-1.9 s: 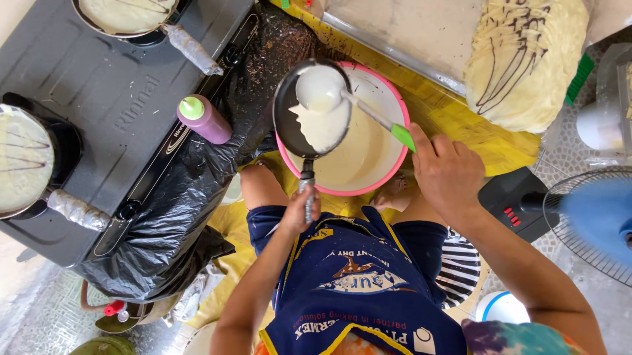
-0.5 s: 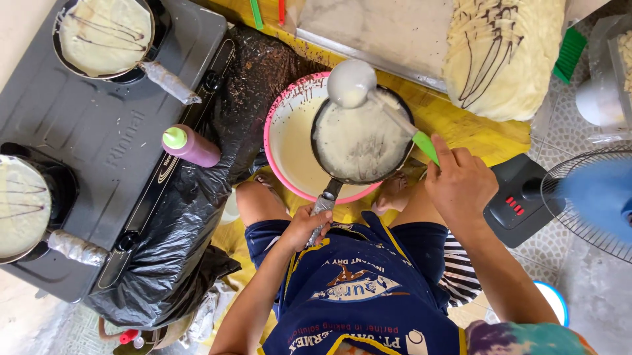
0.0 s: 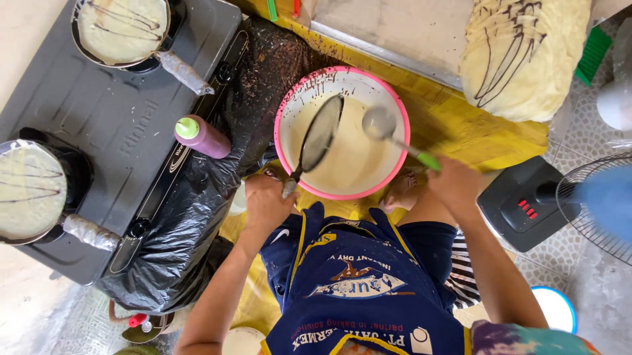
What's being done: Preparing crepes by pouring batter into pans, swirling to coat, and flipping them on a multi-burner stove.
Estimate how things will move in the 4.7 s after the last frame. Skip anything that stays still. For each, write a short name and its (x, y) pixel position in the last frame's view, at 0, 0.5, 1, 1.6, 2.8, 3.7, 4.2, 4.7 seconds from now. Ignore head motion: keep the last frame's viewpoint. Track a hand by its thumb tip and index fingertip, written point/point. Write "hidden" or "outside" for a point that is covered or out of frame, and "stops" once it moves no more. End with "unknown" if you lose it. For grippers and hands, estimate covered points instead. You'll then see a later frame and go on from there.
black frying pan with wrapped handle: (321, 134) (336, 130) (310, 134) (163, 15) (123, 32) stops
black frying pan with wrapped handle: (121, 26) (121, 26) (121, 26) outside outside outside (95, 199) (282, 154)
ladle with green handle: (403, 145) (372, 175) (390, 182) stops
purple squeeze bottle with green cap: (203, 137) (203, 137) (203, 137) (203, 137) (203, 137) (203, 137) (206, 139) (335, 177)
left hand: (299, 195)/(282, 197) (288, 191)/(278, 196) (304, 190)/(291, 198) (217, 92)/(226, 97) (290, 147)/(319, 156) (362, 122)/(341, 101) (203, 254)/(206, 266) (292, 228)/(290, 241)
right hand: (429, 171)/(433, 157) (389, 191)/(388, 191) (289, 110)/(282, 92) (233, 5)/(213, 13) (545, 48)/(565, 7) (391, 65)/(377, 99) (204, 173)/(214, 117) (324, 200)/(322, 162)

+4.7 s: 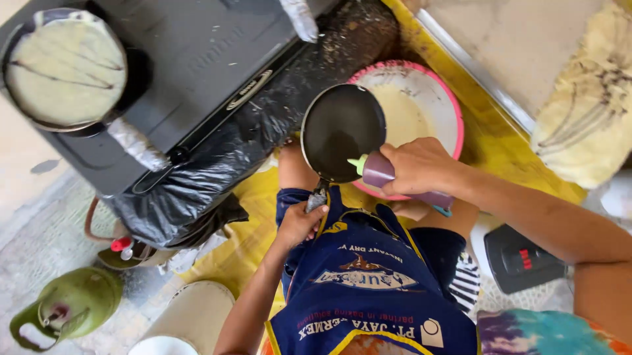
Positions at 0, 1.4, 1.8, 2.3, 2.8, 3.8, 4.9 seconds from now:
black frying pan with wrapped handle: (344, 133) (153, 123) (363, 139) (378, 120) (382, 106) (409, 137) (393, 134)
ladle with green handle: (441, 208) (441, 208) (410, 186) (470, 170) (456, 138) (451, 144) (458, 172)
purple squeeze bottle with green cap: (395, 176) (281, 83) (284, 87) stops
left hand: (325, 208)/(317, 220) (253, 228)/(252, 222) (336, 203)/(322, 218) (340, 165)/(319, 164) (352, 154)/(344, 171) (380, 161)/(369, 180) (367, 177)/(341, 178)
right hand: (379, 194)/(385, 156) (283, 113)/(303, 74) (428, 194)/(433, 195) (504, 200)/(503, 193) (489, 187)/(493, 166) (473, 191)/(480, 171) (474, 206)/(480, 196)

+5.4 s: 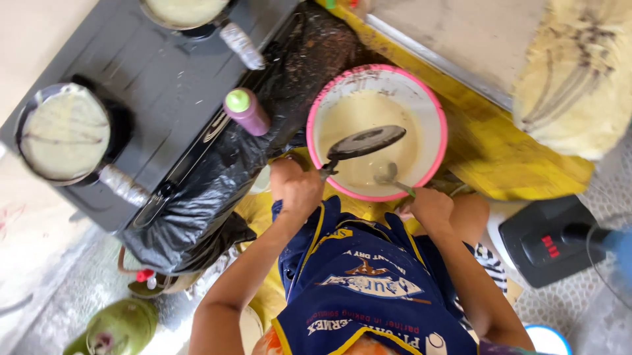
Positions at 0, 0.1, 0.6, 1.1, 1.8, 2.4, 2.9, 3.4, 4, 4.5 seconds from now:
black frying pan with wrapped handle: (366, 143) (369, 144) (361, 132) (320, 79) (76, 135) (72, 132) stops
black frying pan with wrapped handle: (64, 133) (64, 133) (64, 133) (44, 125) (315, 68) outside outside (325, 35) (181, 165) (350, 146)
ladle with green handle: (397, 183) (394, 183) (413, 191) stops
purple squeeze bottle with green cap: (247, 111) (247, 111) (247, 111) (247, 111) (247, 111) (247, 111) (247, 111) (247, 111) (239, 99) (366, 168)
left hand: (315, 179)/(313, 184) (315, 182)/(314, 184) (319, 182)/(318, 184) (255, 167)/(262, 173) (118, 185)/(142, 189) unknown
right hand: (409, 203)/(410, 194) (411, 200)/(411, 194) (274, 194)/(264, 176) (83, 174)/(94, 183) (383, 153)/(360, 152) (581, 102)/(591, 88) (596, 76)/outside (404, 125)/(385, 129) (229, 121)/(247, 87) (374, 191)/(379, 155)

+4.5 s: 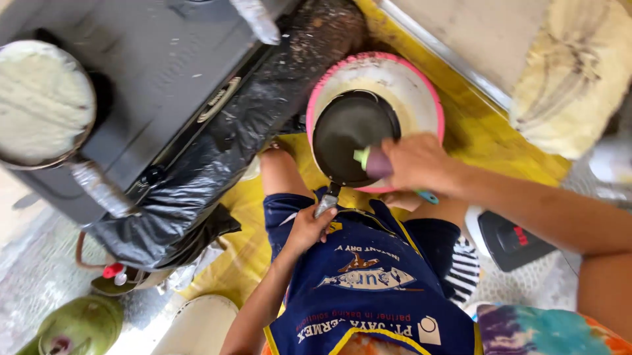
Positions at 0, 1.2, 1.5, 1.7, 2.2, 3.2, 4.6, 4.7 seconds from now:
black frying pan with wrapped handle: (355, 138) (184, 124) (336, 122) (414, 148) (493, 241) (347, 117) (350, 109) (355, 109)
ladle with green handle: (425, 195) (425, 195) (425, 195) (425, 195) (425, 195) (398, 174) (429, 112) (430, 114)
purple squeeze bottle with green cap: (380, 162) (262, 79) (250, 81) stops
left hand: (334, 210)/(329, 221) (223, 241)/(225, 254) (297, 221)/(286, 233) (348, 221)/(334, 228) (437, 251)/(411, 241) (320, 193)/(307, 208) (316, 166)/(318, 184) (325, 175)/(328, 189)
right hand: (386, 185)/(391, 149) (265, 94)/(276, 59) (392, 91)/(389, 86) (517, 171)/(520, 166) (504, 249)/(512, 249) (399, 189)/(416, 174) (468, 169)/(472, 140) (476, 171)/(476, 144)

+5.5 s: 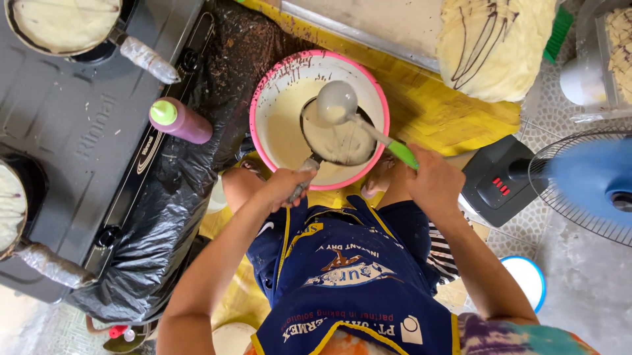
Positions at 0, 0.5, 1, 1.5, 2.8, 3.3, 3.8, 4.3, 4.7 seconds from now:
black frying pan with wrapped handle: (64, 20) (64, 20) (64, 20) (64, 20) outside outside outside outside (225, 26)
black frying pan with wrapped handle: (339, 131) (354, 126) (315, 125) (315, 124) outside outside outside stops
ladle with green handle: (369, 129) (391, 115) (397, 124) (357, 167) (372, 170) stops
left hand: (313, 172)/(307, 188) (326, 195)/(324, 203) (295, 183)/(283, 192) (271, 177)/(258, 184) (204, 84)/(224, 101) (140, 44)/(164, 55) (238, 83)/(288, 89) (328, 123)/(334, 125) (330, 139)/(313, 131)
right hand: (410, 164)/(409, 145) (430, 160)/(430, 138) (423, 156)/(426, 144) (374, 181)/(373, 179) outside (415, 81)/(417, 93) (519, 44)/(549, 7) (537, 5)/outside (323, 111)/(302, 139)

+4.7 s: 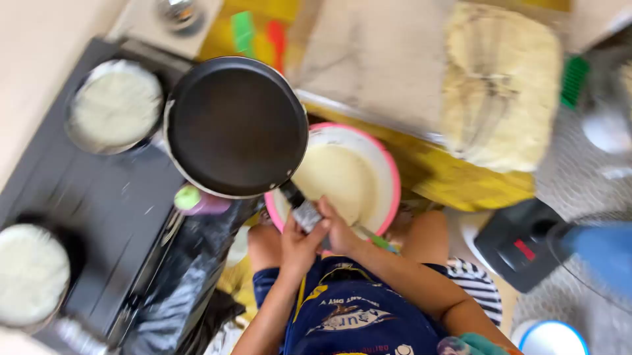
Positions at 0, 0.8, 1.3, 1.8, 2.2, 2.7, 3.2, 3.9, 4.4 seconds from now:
black frying pan with wrapped handle: (236, 127) (228, 235) (333, 217) (268, 207) (85, 291) (281, 202) (291, 203) (135, 241) (299, 201)
ladle with green handle: (377, 241) (377, 241) (377, 241) (377, 241) (377, 241) (377, 241) (377, 241) (369, 226) (363, 216)
purple squeeze bottle with green cap: (200, 201) (288, 218) (379, 241) (329, 195) (197, 215) (329, 242) (335, 200) (248, 203) (194, 205)
left hand: (329, 224)/(314, 214) (261, 302)/(264, 309) (331, 277)/(328, 288) (279, 286)/(280, 292) (186, 346)/(188, 349) (297, 275)/(295, 286) (304, 272)/(305, 282) (216, 328)/(205, 339) (295, 264)/(282, 272)
right hand: (323, 196)/(304, 221) (274, 243)/(273, 198) (374, 253)/(376, 219) (305, 208)/(322, 167) (189, 229)/(204, 185) (303, 259)/(316, 219) (311, 217)/(330, 182) (224, 227)/(231, 182) (393, 218)/(395, 221)

